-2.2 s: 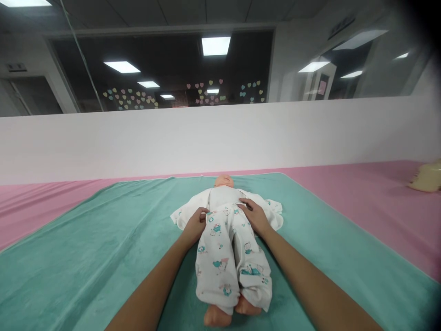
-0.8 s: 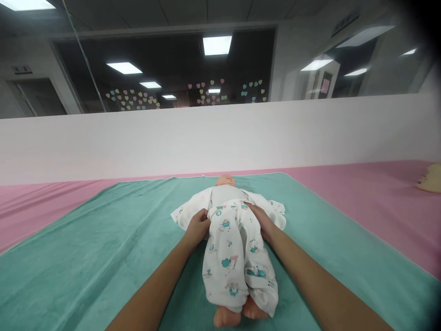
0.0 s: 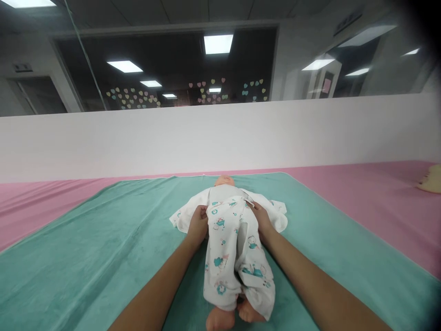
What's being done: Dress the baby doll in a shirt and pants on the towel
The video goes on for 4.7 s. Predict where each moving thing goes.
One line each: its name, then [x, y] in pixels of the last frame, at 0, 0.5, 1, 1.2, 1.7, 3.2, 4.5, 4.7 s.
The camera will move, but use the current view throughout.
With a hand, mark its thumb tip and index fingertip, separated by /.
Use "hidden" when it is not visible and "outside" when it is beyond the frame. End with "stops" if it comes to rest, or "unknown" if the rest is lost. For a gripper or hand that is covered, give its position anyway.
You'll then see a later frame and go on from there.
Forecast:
white printed baby pants: [234, 245] [233, 248] [233, 251] [234, 251] [234, 252] [227, 258] stops
left hand: [214, 217]/[210, 212] [210, 211]/[211, 206] [214, 212]/[212, 216] [211, 208]/[214, 207] [216, 213]/[211, 219] [207, 233]/[215, 232] [217, 251]/[219, 253] [214, 243]/[214, 249]
right hand: [246, 203]/[243, 204] [246, 204]/[245, 204] [244, 202]/[242, 205] [246, 201]/[244, 204] [245, 203]/[244, 204] [232, 212]/[221, 205] [217, 228]/[212, 227] [219, 227]/[213, 225]

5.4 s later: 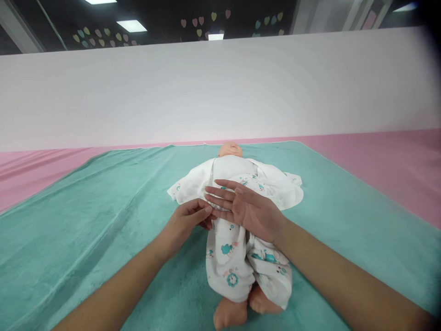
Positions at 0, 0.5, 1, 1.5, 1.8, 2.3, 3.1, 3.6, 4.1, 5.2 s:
left hand: [212, 207]/[213, 215] [209, 212]/[209, 220] [209, 209]/[208, 217] [203, 202]/[205, 210] [203, 201]/[205, 211] [200, 202]/[202, 213] [200, 212]/[204, 216] [203, 199]/[205, 205] [204, 202]/[208, 202] [202, 204]/[207, 213]
right hand: [236, 188]/[220, 182] [234, 192]/[217, 186] [233, 191]/[217, 186] [233, 192]/[217, 187] [233, 191]/[217, 186] [233, 190]/[219, 185] [215, 225]/[201, 202] [223, 207]/[208, 194] [229, 194]/[216, 186] [230, 192]/[216, 189]

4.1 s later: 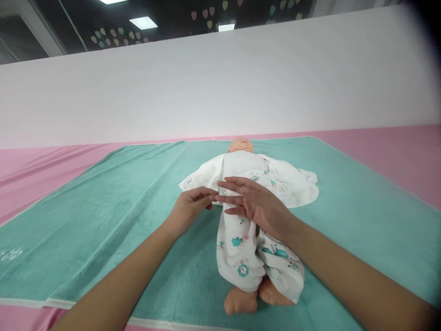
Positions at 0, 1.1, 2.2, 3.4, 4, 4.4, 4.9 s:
left hand: [215, 196]/[219, 196] [214, 197]/[218, 206] [209, 204]/[212, 208] [214, 196]/[218, 195] [215, 196]/[218, 201] [212, 194]/[218, 205] [211, 194]/[221, 209]
right hand: [241, 187]/[228, 180] [242, 186]/[228, 183] [228, 206]/[216, 194] [238, 188]/[226, 182] [235, 192]/[224, 188] [237, 189]/[231, 194] [251, 176]/[262, 200]

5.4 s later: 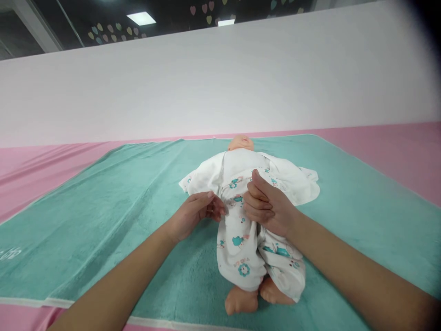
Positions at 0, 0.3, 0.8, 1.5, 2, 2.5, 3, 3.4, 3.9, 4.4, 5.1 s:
left hand: [212, 193]/[223, 208] [213, 193]/[224, 208] [213, 193]/[223, 209] [214, 193]/[224, 209] [214, 193]/[224, 209] [214, 193]/[224, 208] [214, 193]/[224, 209] [214, 193]/[224, 209] [196, 180]/[190, 199] [199, 182]/[206, 194] [201, 183]/[208, 192]
right hand: [256, 171]/[267, 199] [256, 172]/[268, 197] [259, 171]/[268, 200] [260, 169]/[269, 199] [258, 170]/[269, 198] [257, 173]/[270, 194] [259, 170]/[269, 194] [257, 170]/[263, 193] [241, 185]/[232, 191] [236, 191]/[225, 193] [237, 190]/[227, 191]

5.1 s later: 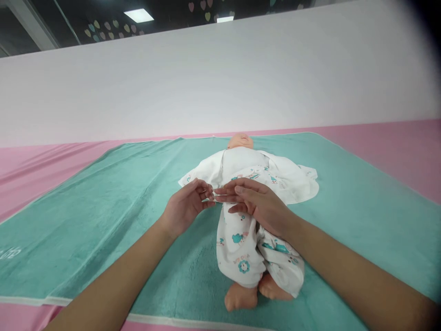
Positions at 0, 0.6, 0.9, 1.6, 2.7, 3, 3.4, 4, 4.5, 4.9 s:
left hand: [201, 181]/[207, 190] [216, 196]/[220, 204] [211, 199]/[214, 205] [216, 193]/[218, 194] [215, 193]/[219, 194] [216, 193]/[220, 195] [215, 190]/[222, 198] stops
right hand: [236, 188]/[227, 189] [234, 190]/[224, 193] [229, 200]/[220, 206] [236, 186]/[227, 192] [238, 184]/[229, 190] [238, 185]/[229, 193] [246, 178]/[257, 197] [262, 167]/[271, 199] [264, 163]/[271, 196] [264, 162]/[271, 195]

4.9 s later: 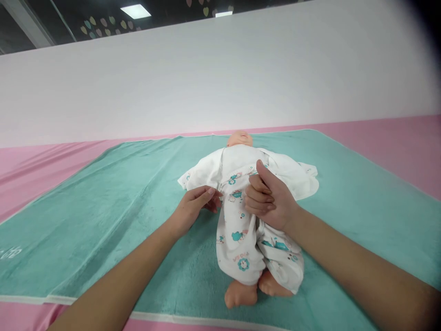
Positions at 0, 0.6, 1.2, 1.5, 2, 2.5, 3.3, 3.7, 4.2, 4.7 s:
baby doll in white shirt: [243, 164] [243, 164] [243, 164] [243, 164] [242, 156] stops
white printed baby pants: [251, 227] [251, 227] [264, 215] [264, 215] [256, 206] [257, 209] [263, 206] [266, 205] [258, 206] [259, 209]
left hand: [214, 189]/[222, 198] [216, 190]/[220, 192] [241, 166]/[239, 171] [238, 172]/[232, 174] [232, 153]/[227, 157] [227, 160]/[221, 171] [224, 178]/[226, 171] [227, 185]/[232, 173] [228, 175]/[227, 168] [228, 175]/[224, 169]
right hand: [263, 159]/[270, 193] [271, 156]/[271, 176] [273, 170]/[272, 172] [269, 170]/[273, 174] [267, 162]/[272, 168] [268, 174]/[266, 172] [268, 175]/[263, 167] [269, 169]/[260, 163] [265, 177]/[260, 167] [271, 171]/[265, 168]

